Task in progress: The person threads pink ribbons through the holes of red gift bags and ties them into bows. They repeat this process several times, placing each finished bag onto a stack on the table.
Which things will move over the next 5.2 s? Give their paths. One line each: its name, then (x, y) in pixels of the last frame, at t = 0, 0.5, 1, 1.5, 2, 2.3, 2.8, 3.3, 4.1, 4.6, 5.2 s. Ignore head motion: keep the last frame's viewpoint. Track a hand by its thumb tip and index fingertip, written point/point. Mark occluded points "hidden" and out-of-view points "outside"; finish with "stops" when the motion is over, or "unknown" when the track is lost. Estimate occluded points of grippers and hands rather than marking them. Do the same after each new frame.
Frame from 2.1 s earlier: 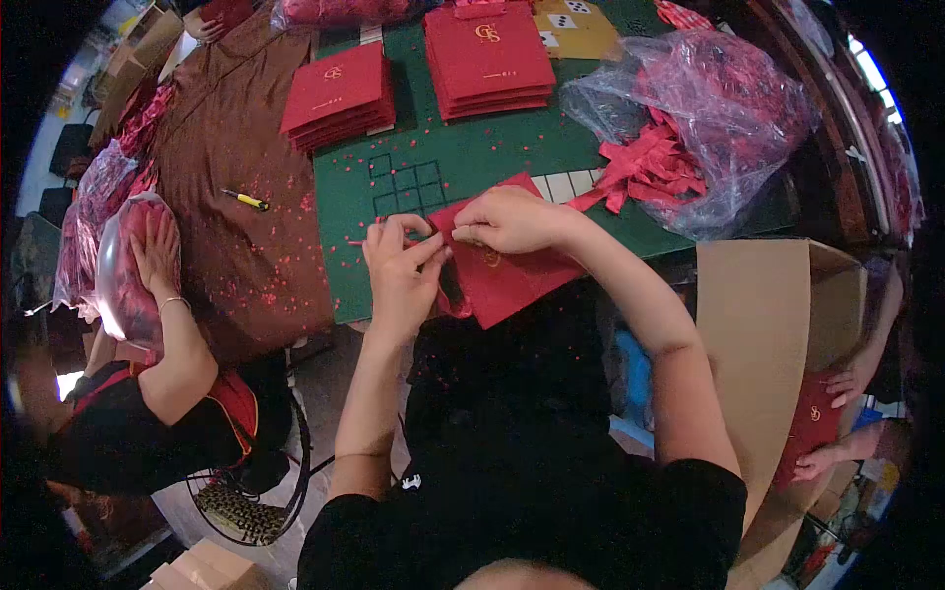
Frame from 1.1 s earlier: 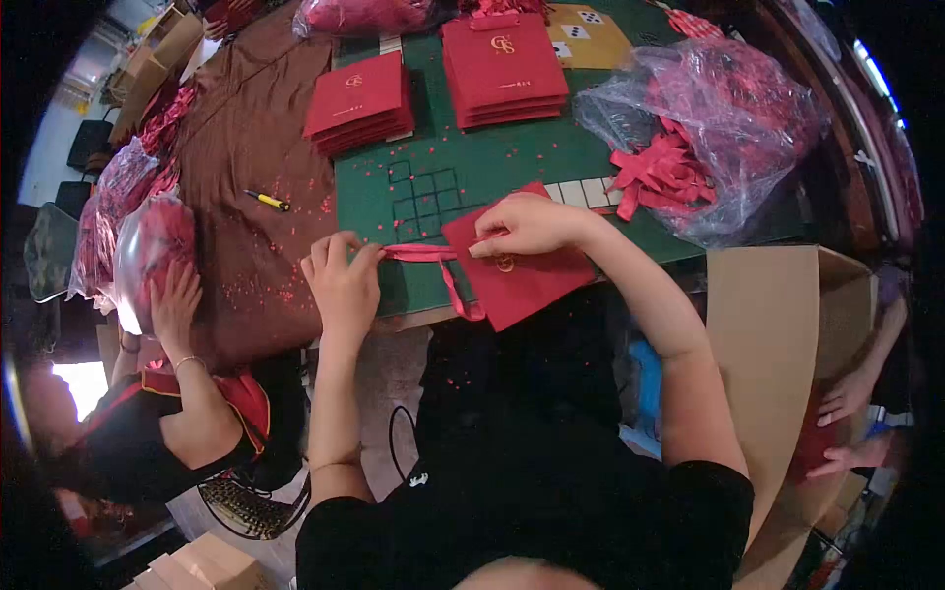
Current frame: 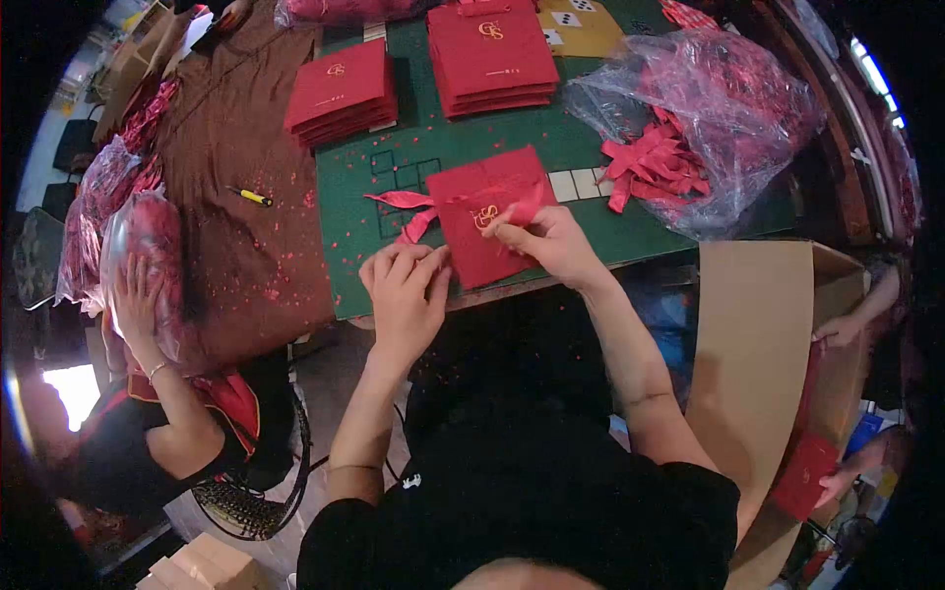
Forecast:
red gift bag with gold logo: (495, 215) (496, 215) (499, 213) (498, 214) (470, 223) (527, 194) (498, 36) stops
red gift bag with gold logo: (338, 83) (338, 83) (338, 83) (338, 83) (338, 83) (338, 83) (338, 83) (355, 84) (471, 210) (480, 231) (487, 252)
pink ribbon: (509, 209) (520, 223) (504, 228) (510, 222) (503, 248) (440, 254) hidden hidden hidden hidden hidden
left hand: (444, 271)/(444, 251) (454, 268)/(449, 252) (457, 272)/(453, 259) (461, 273)/(456, 258) (438, 292)/(442, 277) (337, 285)/(337, 278) (341, 140)/(300, 97) (354, 127)/(352, 93) (498, 261)/(479, 223) (481, 207)/(446, 160) (440, 216)/(444, 215)
right hand: (497, 234)/(488, 237) (481, 249)/(490, 247) (473, 253)/(477, 252) (475, 261)/(481, 260) (512, 278)/(503, 233) (581, 213)/(561, 186) (537, 10)/(560, 7) (531, 16)/(555, 19) (534, 16)/(562, 26) (625, 139)/(635, 149) (578, 162)/(588, 165)

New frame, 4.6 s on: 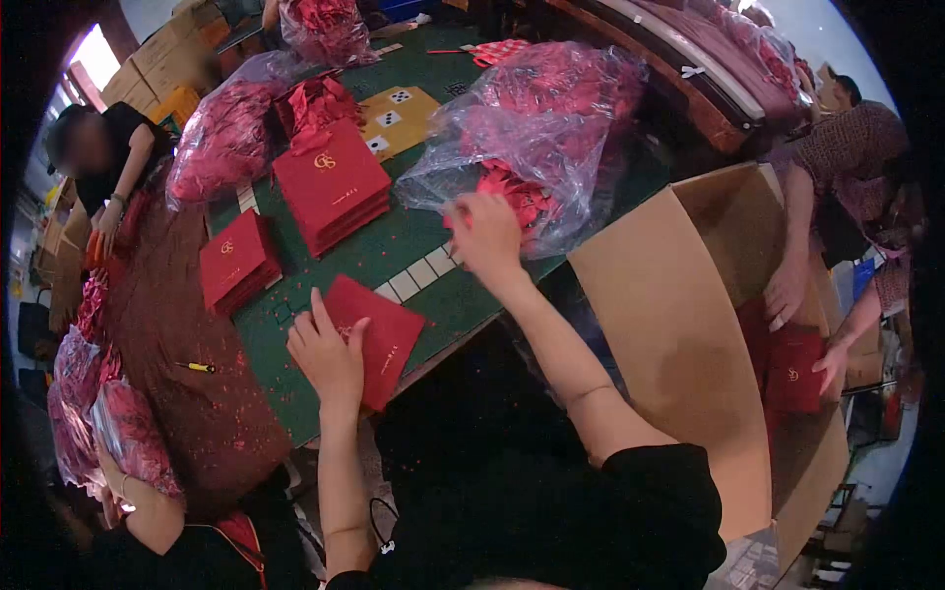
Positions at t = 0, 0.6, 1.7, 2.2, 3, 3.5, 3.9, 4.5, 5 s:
red gift bag with gold logo: (369, 339) (379, 354) (372, 357) (370, 354) (378, 356) (378, 345) (394, 339) (391, 346) (385, 339)
pink ribbon: hidden (406, 208) (397, 261) (408, 280) (417, 276) (407, 276) (389, 266) (352, 316) (399, 360)
left hand: (359, 321)/(317, 295) (330, 340)/(334, 338) (328, 357)/(322, 344) (327, 354)/(318, 342) (331, 355)/(321, 338) (329, 360)/(321, 341) (332, 360)/(328, 351) (354, 373)/(335, 337) (346, 371)/(335, 338)
right hand: (445, 211)/(460, 213) (404, 255)/(415, 252) (394, 235)/(412, 231) (340, 338)/(337, 332) (342, 351)/(346, 346) (343, 340)/(348, 335) (354, 339)/(364, 330) (348, 345)/(358, 330) (424, 413)/(433, 419)

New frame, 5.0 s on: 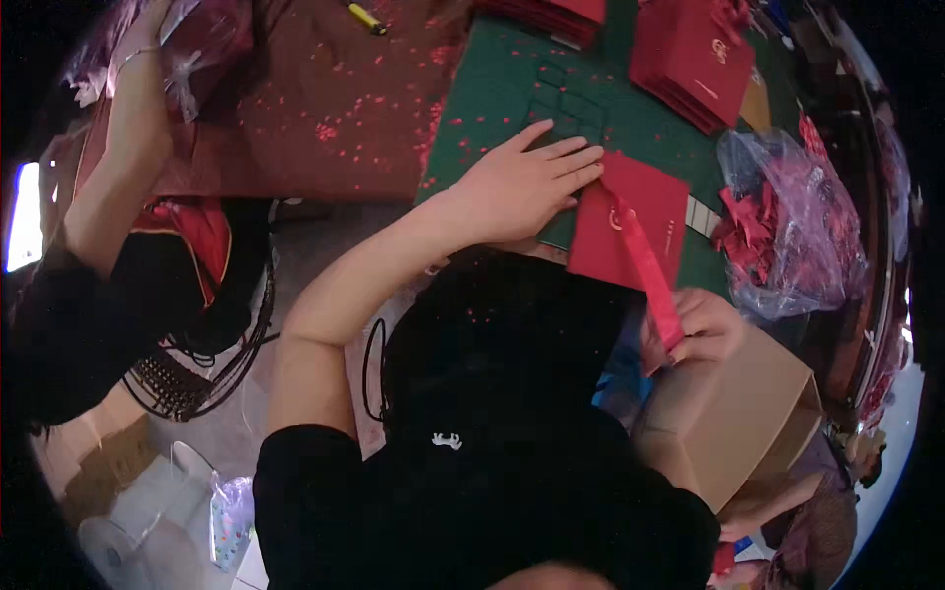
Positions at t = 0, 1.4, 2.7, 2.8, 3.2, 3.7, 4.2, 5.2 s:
red gift bag with gold logo: (631, 223) (621, 221) (634, 224) (613, 215) (632, 238) (612, 226) stops
pink ribbon: (647, 265) (631, 195) (588, 193) (567, 181) (543, 188) (542, 176) hidden hidden
left hand: (568, 201)/(599, 167) (569, 250)/(581, 232) (503, 196)/(515, 189) (482, 172)/(494, 166) (480, 187)/(502, 180) (486, 163)/(515, 139) (554, 196)/(574, 168) (562, 192)/(574, 166)
right hand: (676, 362)/(661, 366) (609, 265)/(612, 257) (669, 226)/(651, 238) (653, 227)/(640, 237) (688, 304)/(706, 269) (778, 209)/(770, 220) (766, 181)/(765, 185) (877, 274)/(883, 259)

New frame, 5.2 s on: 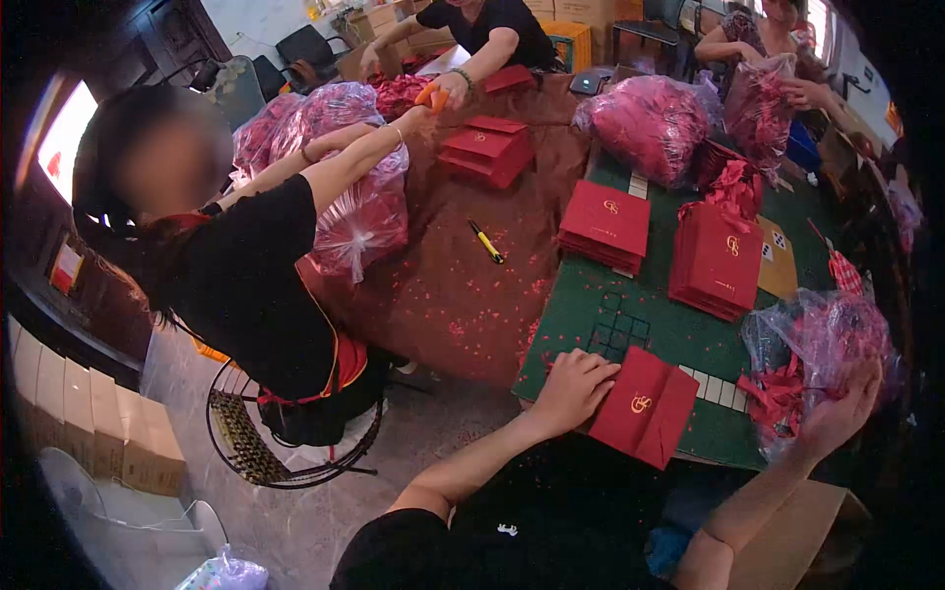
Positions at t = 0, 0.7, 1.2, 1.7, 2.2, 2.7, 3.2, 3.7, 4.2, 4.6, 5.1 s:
right hand: (862, 364)/(869, 347) (648, 388)/(645, 386) (646, 385)/(642, 390) (646, 386)/(642, 390) (647, 384)/(642, 390) (649, 384)/(643, 390) (649, 383)/(644, 390) (649, 384)/(643, 390) (650, 386)/(645, 393) (657, 391)/(652, 401) (670, 392)/(663, 406)

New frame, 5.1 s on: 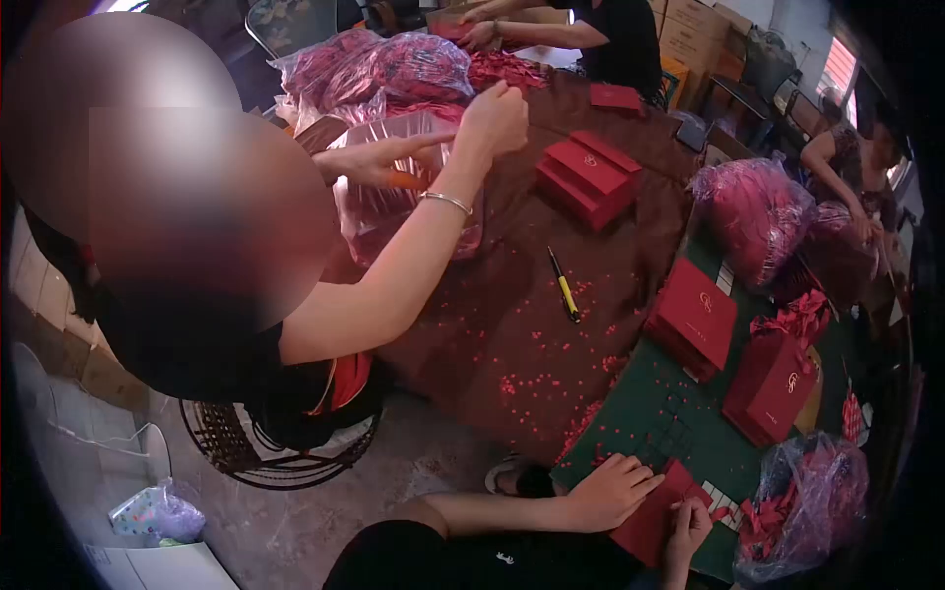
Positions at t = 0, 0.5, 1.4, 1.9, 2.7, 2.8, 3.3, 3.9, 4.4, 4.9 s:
left hand: (640, 500)/(660, 476) (638, 500)/(658, 473) (632, 502)/(653, 473) (634, 501)/(653, 472) (634, 500)/(653, 470) (633, 501)/(653, 471) (641, 498)/(658, 473) (653, 487)/(661, 478) stops
right hand: (689, 503)/(677, 512) (691, 502)/(678, 512) (692, 503)/(679, 507) (695, 504)/(682, 505) (692, 506)/(684, 503) (691, 506)/(683, 504) (688, 502)/(676, 508) (692, 497)/(686, 489) (677, 500)/(674, 501) (669, 494)/(668, 501)

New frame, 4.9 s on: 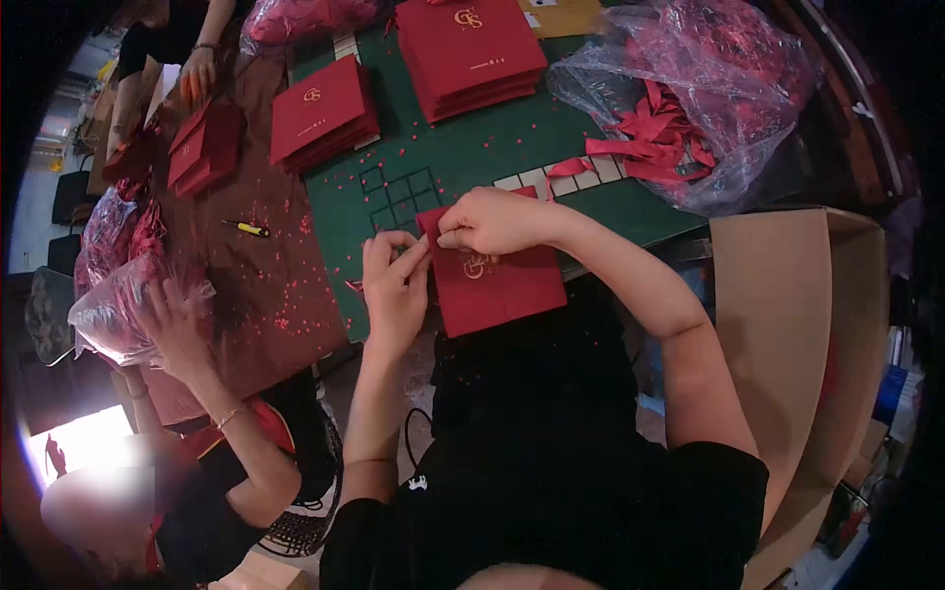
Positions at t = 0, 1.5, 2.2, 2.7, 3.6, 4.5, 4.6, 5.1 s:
red gift bag with gold logo: (493, 265) (490, 265) (488, 240) (487, 241) (489, 242) (543, 201) stops
pink ribbon: (567, 168) (392, 255) (483, 215) (478, 216) (484, 241) (481, 241) (459, 252) (460, 157)
left hand: (420, 255)/(421, 237) (444, 287)/(428, 244) (439, 290)/(431, 269) (449, 297)/(445, 281) (466, 307)/(464, 296) (358, 289)/(357, 277) (360, 276)/(343, 251) (391, 257)/(374, 239)
right hand: (445, 246)/(463, 247) (451, 251)/(466, 244) (482, 246)/(472, 248) (464, 269)/(468, 259) (468, 295)/(475, 288) (590, 232)/(569, 202) (582, 221)/(578, 186) (545, 149)/(534, 135)

